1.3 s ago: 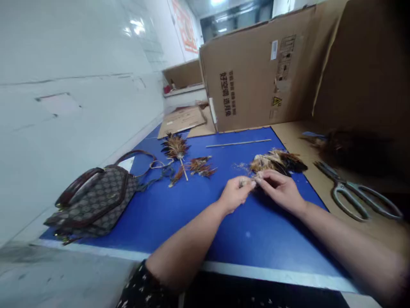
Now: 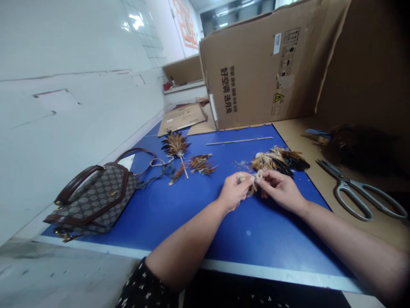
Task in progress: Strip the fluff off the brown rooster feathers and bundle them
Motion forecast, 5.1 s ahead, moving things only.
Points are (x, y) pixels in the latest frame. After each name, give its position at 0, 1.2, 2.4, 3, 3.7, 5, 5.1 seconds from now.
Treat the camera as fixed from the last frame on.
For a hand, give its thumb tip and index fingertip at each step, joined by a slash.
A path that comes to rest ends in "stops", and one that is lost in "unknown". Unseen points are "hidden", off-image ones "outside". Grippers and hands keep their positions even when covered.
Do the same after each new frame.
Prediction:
left hand: (256, 177)/(252, 179) (257, 178)/(254, 180) (260, 181)/(250, 187) (263, 188)/(258, 191) (255, 178)/(252, 184) (253, 176)/(251, 181) (251, 173)/(250, 179)
right hand: (256, 181)/(257, 181) (256, 184)/(263, 195) (257, 183)/(253, 180) (257, 182)/(257, 187) (269, 172)/(258, 171) (259, 181)/(261, 184) (258, 180)/(263, 183)

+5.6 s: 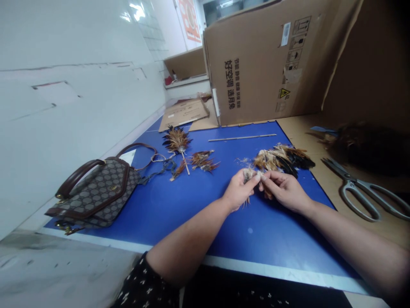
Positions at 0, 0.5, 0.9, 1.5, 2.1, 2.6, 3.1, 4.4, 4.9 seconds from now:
small bundle of brown rooster feathers: (249, 182) (249, 183) (248, 185) (248, 185) (249, 184) (252, 185) (254, 186) (252, 192) (252, 195)
left hand: (262, 176)/(257, 176) (263, 177)/(266, 173) (257, 172)/(261, 175) (259, 174)/(264, 174) (260, 174)/(264, 175) (261, 174)/(258, 179) (261, 178)/(258, 182) (266, 182)/(260, 186) (269, 189)/(265, 195)
right hand: (261, 178)/(263, 189) (260, 180)/(263, 192) (260, 178)/(264, 191) (260, 178)/(262, 185) (260, 177)/(263, 186) (259, 180)/(259, 179) (261, 179)/(260, 179) (261, 182)/(258, 180) (262, 182)/(259, 185)

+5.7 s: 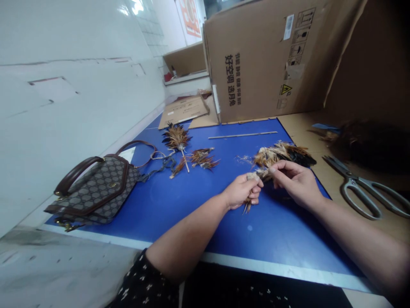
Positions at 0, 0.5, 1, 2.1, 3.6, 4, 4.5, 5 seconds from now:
small bundle of brown rooster feathers: (250, 188) (254, 193) (246, 184) (249, 184) (253, 191) (252, 192) (240, 181) (240, 181)
left hand: (264, 178)/(260, 185) (267, 181)/(263, 186) (256, 169)/(253, 176) (258, 169)/(258, 176) (265, 180)/(263, 186) (266, 181)/(264, 188) (247, 162)/(243, 170) (257, 170)/(246, 172)
right hand: (270, 170)/(271, 173) (263, 178)/(263, 182) (272, 196)/(277, 194) (262, 194)/(258, 194) (267, 179)/(259, 171) (265, 181)/(257, 177) (268, 181)/(264, 180) (272, 168)/(273, 170)

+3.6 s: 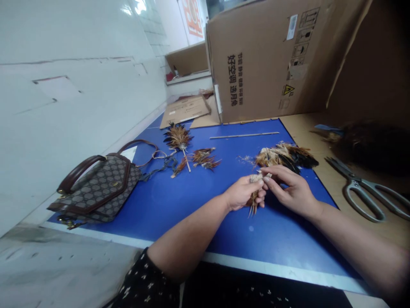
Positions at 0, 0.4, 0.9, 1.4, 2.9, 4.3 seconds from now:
small bundle of brown rooster feathers: (254, 192) (254, 193) (241, 181) (241, 182) hidden (249, 186)
left hand: (267, 180)/(265, 187) (268, 182)/(266, 189) (248, 162)/(245, 170) (259, 171)/(248, 173) unknown
right hand: (269, 180)/(261, 172) (267, 182)/(259, 177) (270, 181)/(266, 181) (274, 169)/(275, 171) (274, 170)/(277, 166) (268, 185)/(262, 185)

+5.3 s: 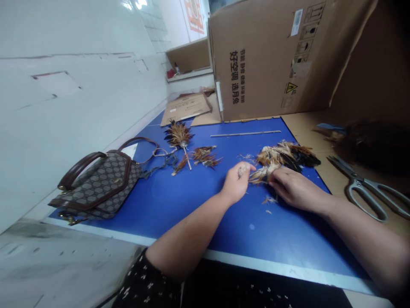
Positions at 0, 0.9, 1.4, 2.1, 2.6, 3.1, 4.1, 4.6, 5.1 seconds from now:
small bundle of brown rooster feathers: (242, 175) (257, 186) (249, 179) (253, 181) (254, 183) (256, 189) (255, 199) (255, 200) (256, 203)
loose tuft of fluffy tan feathers: (263, 175) (266, 172) (268, 172) (270, 171) (271, 170) (266, 171) stops
left hand: (253, 165)/(254, 171) (258, 187)/(264, 188) (254, 176)/(256, 181) (269, 176)/(267, 176) (269, 174)/(265, 181) (271, 181)/(270, 190) (276, 200)/(277, 208) (277, 198)/(273, 206) (280, 200)/(273, 207)
right hand: (272, 184)/(272, 187) (270, 182)/(269, 183) (272, 198)/(273, 201) (269, 177)/(268, 181) (266, 179)/(262, 180) (270, 180)/(262, 174) (267, 190)/(260, 188) (267, 188)/(263, 187) (267, 193)/(257, 183)

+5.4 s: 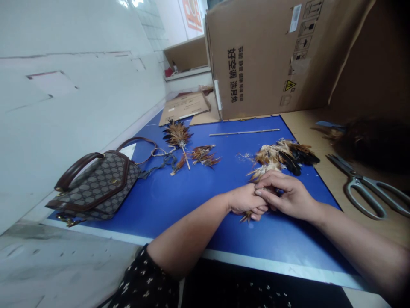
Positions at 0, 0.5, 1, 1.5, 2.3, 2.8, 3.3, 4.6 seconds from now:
small bundle of brown rooster feathers: (251, 204) (258, 192) (255, 189) (253, 185) (251, 179) (258, 177) (257, 178) (239, 169)
loose tuft of fluffy tan feathers: (263, 170) (263, 170) (266, 173) (269, 175) (266, 172) (271, 170) stops
left hand: (278, 207)/(267, 205) (272, 180)/(266, 190) (267, 175)/(266, 181) (262, 171)/(259, 177) (258, 164)/(254, 171) (266, 172)/(262, 176) (265, 169)/(261, 175) (239, 156)/(242, 164)
right hand: (261, 191)/(256, 190) (269, 176)/(263, 179) (268, 180)/(258, 167) (275, 177)/(266, 175) (268, 174)/(269, 177) (263, 177)/(264, 182) (266, 176)/(265, 175) (281, 177)/(278, 184)

